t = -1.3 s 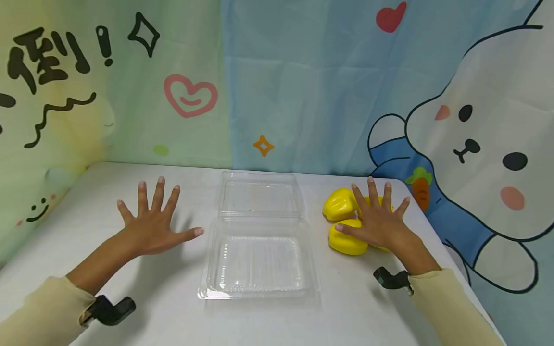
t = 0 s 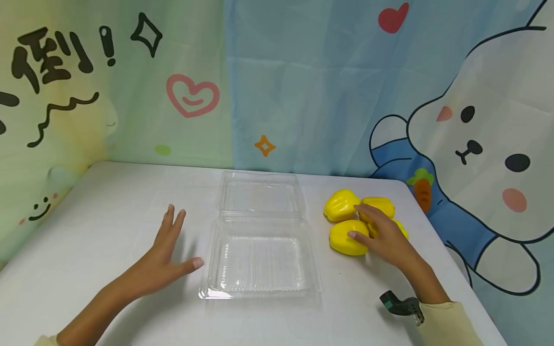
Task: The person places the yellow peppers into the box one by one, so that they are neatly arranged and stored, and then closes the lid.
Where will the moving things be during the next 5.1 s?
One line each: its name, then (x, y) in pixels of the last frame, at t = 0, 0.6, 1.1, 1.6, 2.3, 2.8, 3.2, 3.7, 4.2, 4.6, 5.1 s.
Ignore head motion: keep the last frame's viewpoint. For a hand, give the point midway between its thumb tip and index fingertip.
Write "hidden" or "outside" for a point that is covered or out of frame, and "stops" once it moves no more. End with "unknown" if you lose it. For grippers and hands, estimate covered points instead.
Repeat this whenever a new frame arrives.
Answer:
yellow bell pepper: (349, 237) (348, 238) (345, 239) (345, 239) (340, 240) (338, 239) (336, 236) (328, 238) (311, 243) (304, 250) (298, 257)
left hand: (203, 232) (222, 249) (230, 260) (233, 264) (234, 263) unknown
right hand: (357, 218) (352, 226) (347, 232) (348, 232) (345, 231) (344, 229) (343, 227) (334, 230) (319, 235) (312, 242) (304, 247)

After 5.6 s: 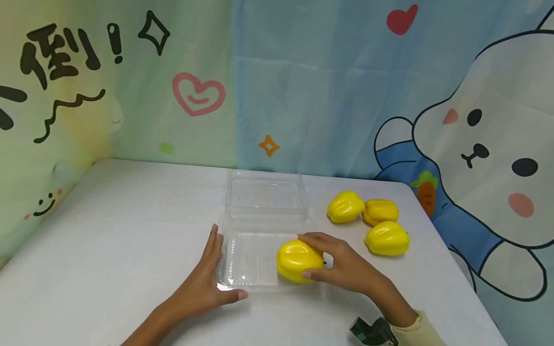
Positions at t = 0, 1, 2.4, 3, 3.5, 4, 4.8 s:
right hand: (306, 252) (296, 263) (296, 255) (299, 253) (319, 240) (342, 228) (372, 225)

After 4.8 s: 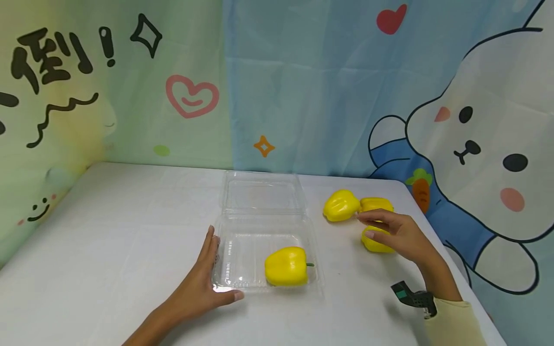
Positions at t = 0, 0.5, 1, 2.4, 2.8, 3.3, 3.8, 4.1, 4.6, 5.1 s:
yellow bell pepper: (382, 236) (382, 236) (382, 236) (382, 239) (380, 240) (380, 239) (365, 235) (357, 233) (346, 226) (339, 221)
right hand: (366, 223) (381, 219) (400, 217) (393, 225) (391, 227) (390, 226) (379, 225) (372, 222) (359, 216) (356, 213)

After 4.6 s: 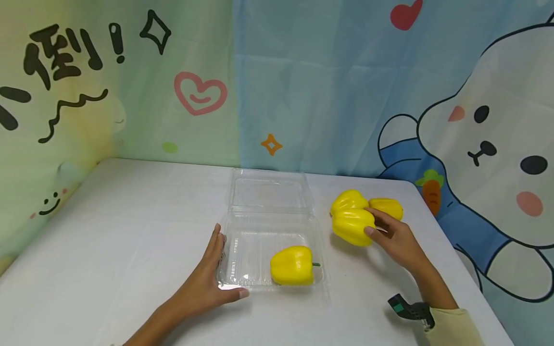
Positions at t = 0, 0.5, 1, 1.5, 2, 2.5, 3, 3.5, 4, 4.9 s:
yellow bell pepper: (354, 227) (348, 223) (330, 226) (314, 223) (300, 217) (295, 220) (292, 226) stops
right hand: (367, 217) (364, 214) (347, 216) (331, 212) (315, 207) (310, 209) (307, 215) stops

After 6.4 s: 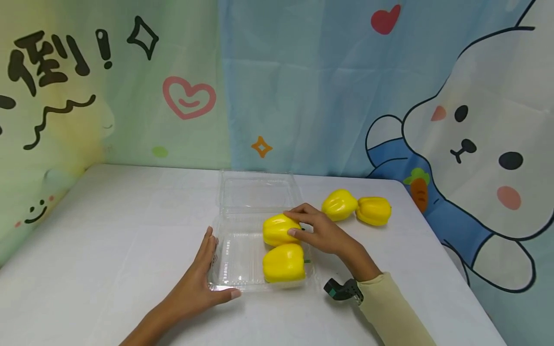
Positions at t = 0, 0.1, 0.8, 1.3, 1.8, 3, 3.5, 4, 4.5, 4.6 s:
right hand: (294, 221) (293, 222) (292, 225) (291, 223) (292, 224) (293, 222) (293, 217) (295, 214) (307, 206) (312, 203)

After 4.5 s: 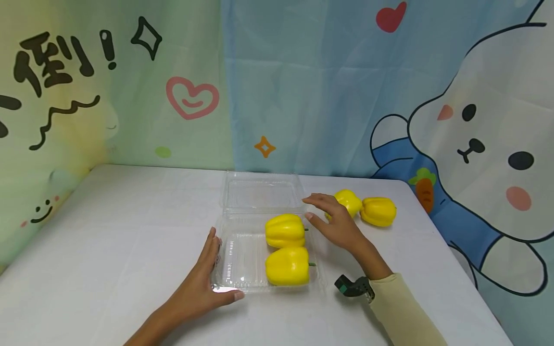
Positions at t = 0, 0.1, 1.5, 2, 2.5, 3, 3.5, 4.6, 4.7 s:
yellow bell pepper: (345, 205) (345, 205) (345, 205) (340, 206) (335, 209) (333, 209) stops
right hand: (311, 207) (316, 204) (345, 196) (348, 200) (345, 202) stops

